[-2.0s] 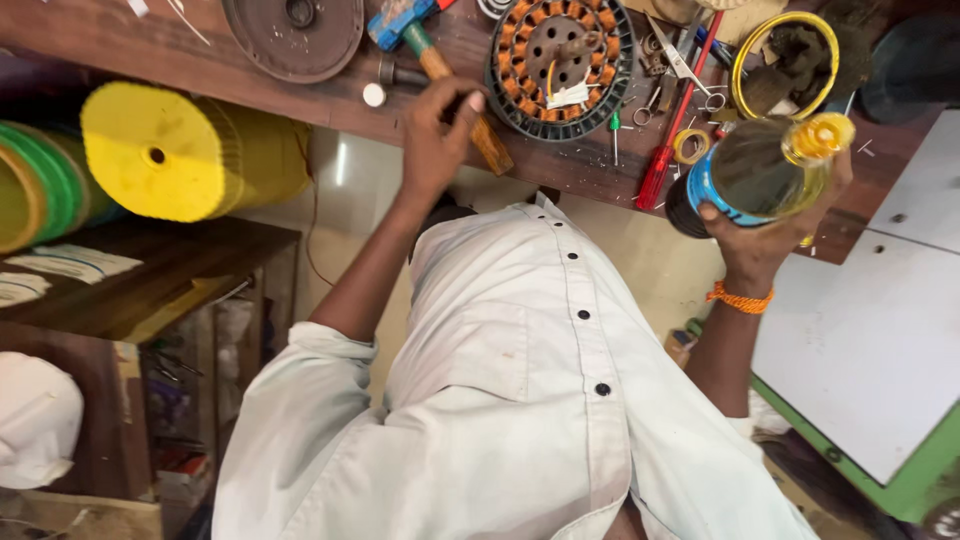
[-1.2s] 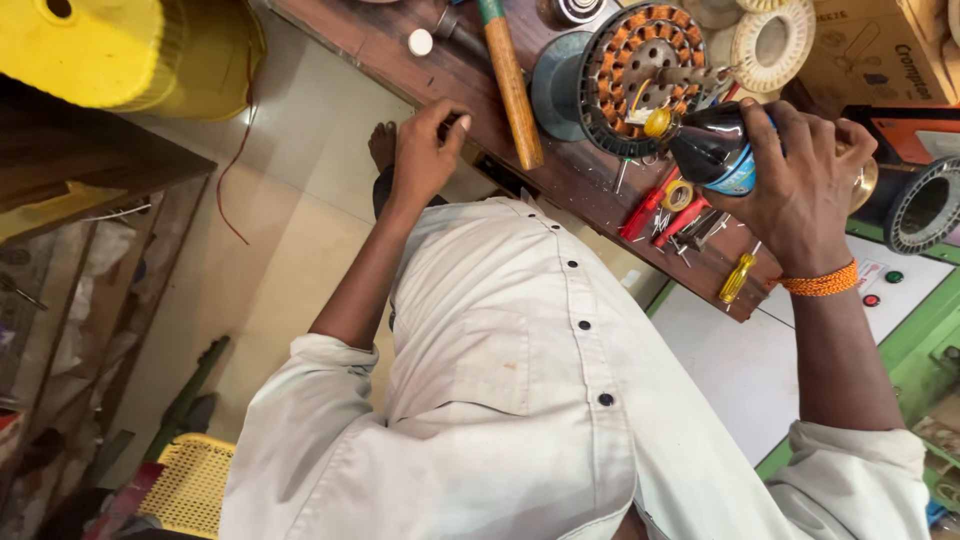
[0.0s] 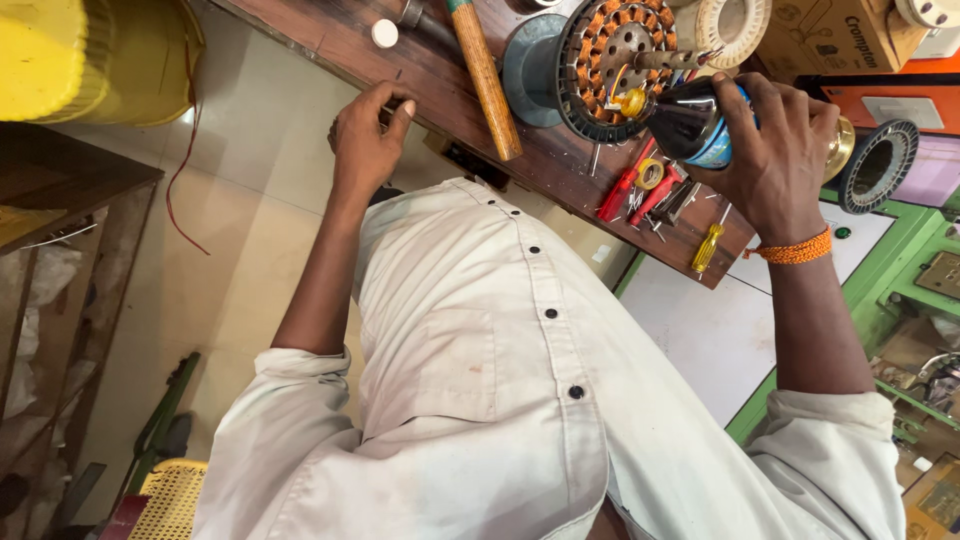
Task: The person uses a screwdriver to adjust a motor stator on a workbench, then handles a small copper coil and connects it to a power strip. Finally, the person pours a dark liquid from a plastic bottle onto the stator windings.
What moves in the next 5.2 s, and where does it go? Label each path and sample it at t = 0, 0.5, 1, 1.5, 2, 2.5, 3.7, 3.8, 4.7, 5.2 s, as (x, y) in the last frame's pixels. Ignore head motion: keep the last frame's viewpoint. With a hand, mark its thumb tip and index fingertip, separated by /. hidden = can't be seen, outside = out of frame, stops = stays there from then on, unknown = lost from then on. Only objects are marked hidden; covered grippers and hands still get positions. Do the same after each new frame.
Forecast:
plastic bottle of dark liquid with blue label: (735, 126) (727, 126) (725, 118) (702, 121) (710, 122) (706, 103) (698, 203) (712, 209) (782, 30) outside
motor stator with copper windings: (624, 57) (624, 57) (624, 57) (624, 57) (624, 57) (624, 57) (612, 76) (608, 76) (628, 87) (628, 87)
left hand: (411, 103)/(409, 97) (413, 112)/(407, 108) (415, 113)/(412, 104) (422, 115)/(418, 106) (419, 117)/(416, 108) (425, 113)/(421, 104) outside outside (368, 174)/(364, 167) (329, 206)/(333, 201)
right hand: (680, 163)/(724, 93) (677, 161)/(720, 97) (678, 156)/(714, 84) (661, 161)/(693, 84) (656, 164)/(691, 88) (658, 147)/(687, 66) (674, 214)/(746, 195) (685, 216)/(764, 205) (737, 84)/outside (724, 44)/outside

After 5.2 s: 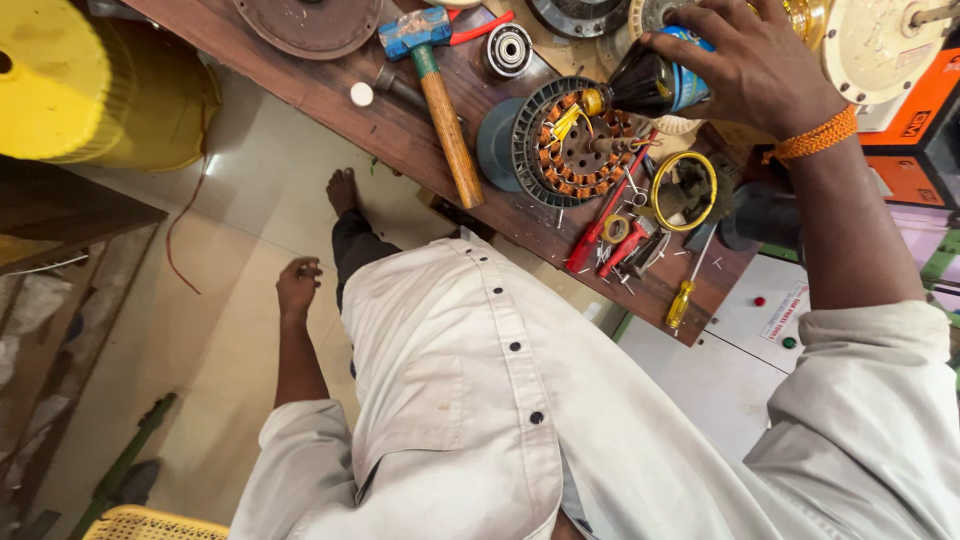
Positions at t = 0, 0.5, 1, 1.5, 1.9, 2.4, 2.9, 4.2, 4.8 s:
plastic bottle of dark liquid with blue label: (702, 63) (708, 62) (725, 89) (733, 133) (726, 168) (708, 217) (681, 257) (666, 272) (665, 273)
left hand: (318, 252)/(323, 247) (332, 239)/(335, 234) (325, 233)/(329, 229) (320, 220)/(324, 218) (316, 203)/(321, 202) (308, 192)/(313, 193) (311, 185)/(317, 186) (314, 169)/(319, 181) (322, 171)/(328, 183)
right hand: (680, 115)/(653, 43) (685, 113)/(655, 43) (696, 138)/(683, 65) (698, 178)/(698, 104) (690, 207)/(699, 136) (669, 253)/(689, 173) (643, 288)/(680, 217) (618, 293)/(669, 231) (620, 295)/(681, 228)

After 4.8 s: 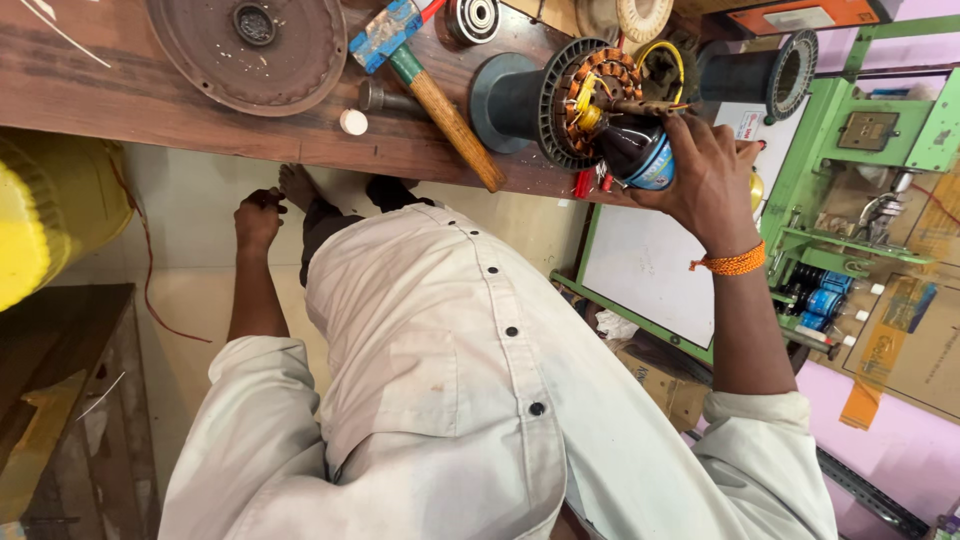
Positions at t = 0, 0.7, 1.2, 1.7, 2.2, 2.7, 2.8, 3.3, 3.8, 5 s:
plastic bottle of dark liquid with blue label: (663, 162) (653, 166) (659, 180) (661, 172) (683, 166) (686, 151) (686, 148) (686, 123) (693, 99) (687, 15)
left hand: (278, 177)/(288, 186) (280, 167)/(290, 172) (273, 175)/(284, 179) (272, 173)/(285, 189) (276, 177)/(290, 194) (265, 171)/(285, 190) (263, 171)/(284, 191) (267, 166)/(288, 185) (279, 184)/(298, 200) (285, 214)/(307, 223)
right hand: (626, 195)/(667, 115) (623, 206)/(669, 120) (629, 220)/(668, 131) (624, 211)/(658, 127) (644, 202)/(675, 126) (651, 183)/(679, 112) (652, 178)/(679, 111) (652, 161)/(679, 84) (657, 140)/(682, 58) (664, 81)/outside

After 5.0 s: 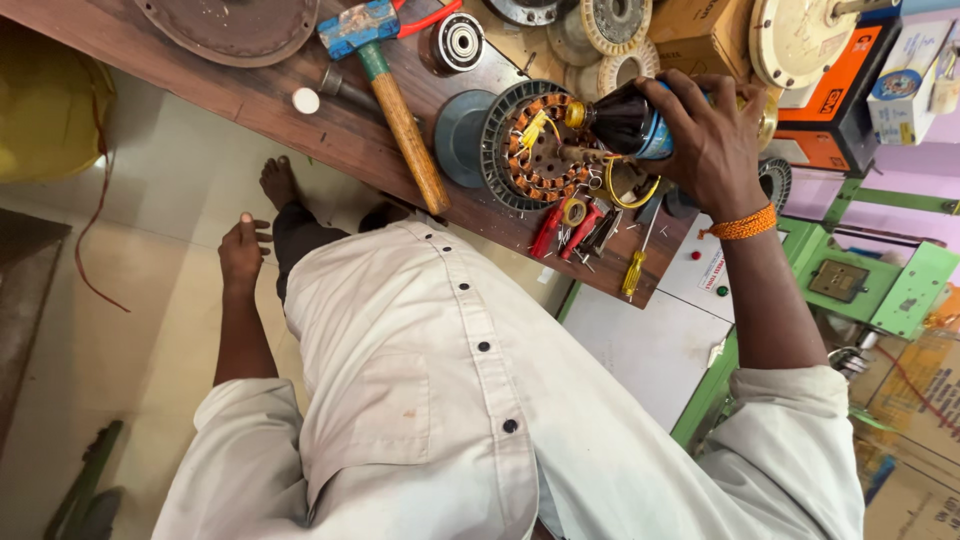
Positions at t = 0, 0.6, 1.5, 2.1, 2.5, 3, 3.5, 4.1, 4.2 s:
plastic bottle of dark liquid with blue label: (669, 120) (589, 250) (580, 290) (603, 229) (639, 183) (637, 116) (652, 77) (666, 97) (665, 100)
motor stator with copper windings: (549, 147) (549, 147) (510, 133) (515, 138) (535, 142) stops
left hand: (247, 202)/(270, 220) (401, 153)/(404, 123) (517, 138)/(498, 97) (507, 144)/(531, 110) (495, 123)/(512, 64) (262, 181)/(288, 189) (259, 209)/(270, 211) (224, 224)/(250, 235) (223, 218)/(250, 228)
right hand: (641, 176)/(643, 84) (554, 272)/(623, 221) (560, 307)/(616, 288) (569, 239)/(640, 204) (597, 206)/(676, 158) (602, 160)/(632, 82) (618, 132)/(625, 43) (635, 149)/(641, 59) (634, 150)/(643, 65)

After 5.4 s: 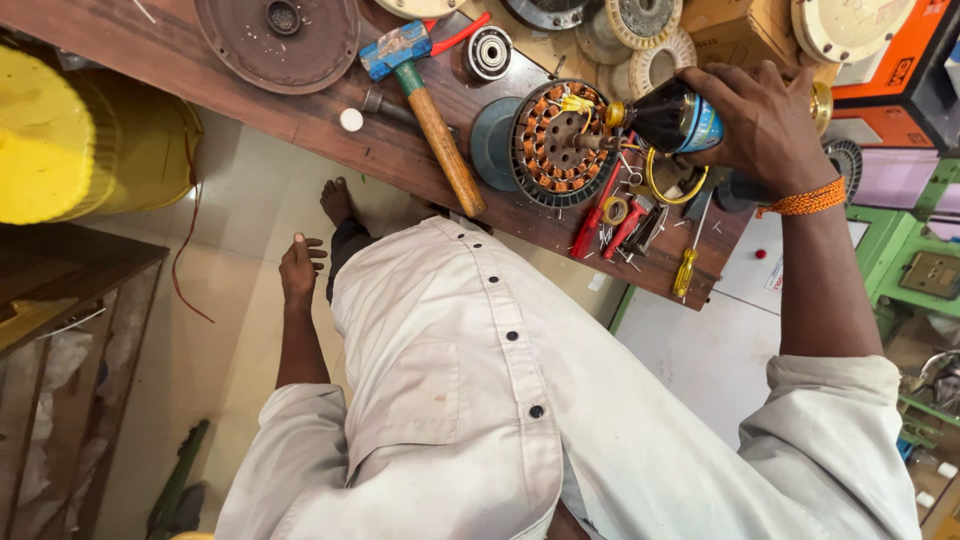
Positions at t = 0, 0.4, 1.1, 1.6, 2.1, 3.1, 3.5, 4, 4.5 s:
plastic bottle of dark liquid with blue label: (717, 114) (712, 142) (694, 188) (683, 203) (674, 209) (652, 220) (659, 230) (661, 233) (668, 219)
left hand: (297, 224)/(321, 237) (295, 213)/(320, 226) (297, 203)/(321, 220) (295, 202)/(320, 220) (289, 199)/(314, 218) (285, 192)/(309, 214) (285, 183)/(310, 207) stops
right hand: (686, 166)/(690, 77) (678, 194)/(687, 100) (668, 230)/(674, 142) (656, 250)/(662, 158) (647, 254)/(653, 168) (621, 264)/(639, 178) (614, 266)/(645, 191) (612, 264)/(653, 203) (636, 251)/(663, 190)

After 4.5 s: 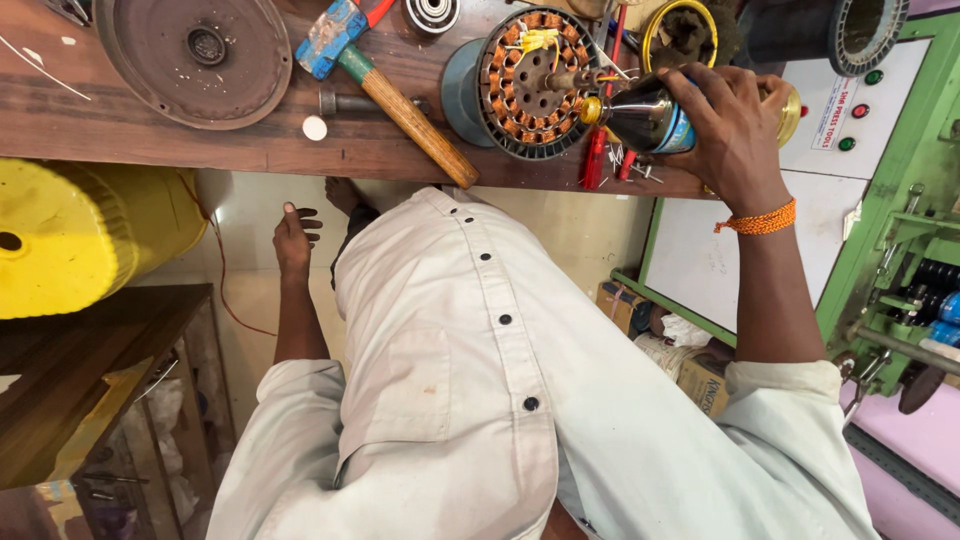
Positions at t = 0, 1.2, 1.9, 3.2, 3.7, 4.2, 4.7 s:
plastic bottle of dark liquid with blue label: (687, 114) (686, 29) outside (637, 138) (618, 238) (609, 223) (591, 195)
motor stator with copper windings: (538, 78) (538, 78) (538, 78) (538, 78) (527, 84) (513, 66) (504, 86)
left hand: (285, 191)/(316, 204) (289, 207)/(322, 213) (304, 230)/(336, 230) (295, 166)/(313, 159) (499, 111)/(516, 73) (493, 82)/(483, 47) (499, 80)/(463, 58)
right hand: (658, 158)/(674, 84) (664, 81)/outside (658, 39)/outside (615, 177)/(661, 86) (604, 263)/(652, 204) (593, 243)/(633, 198) (576, 209)/(616, 176)

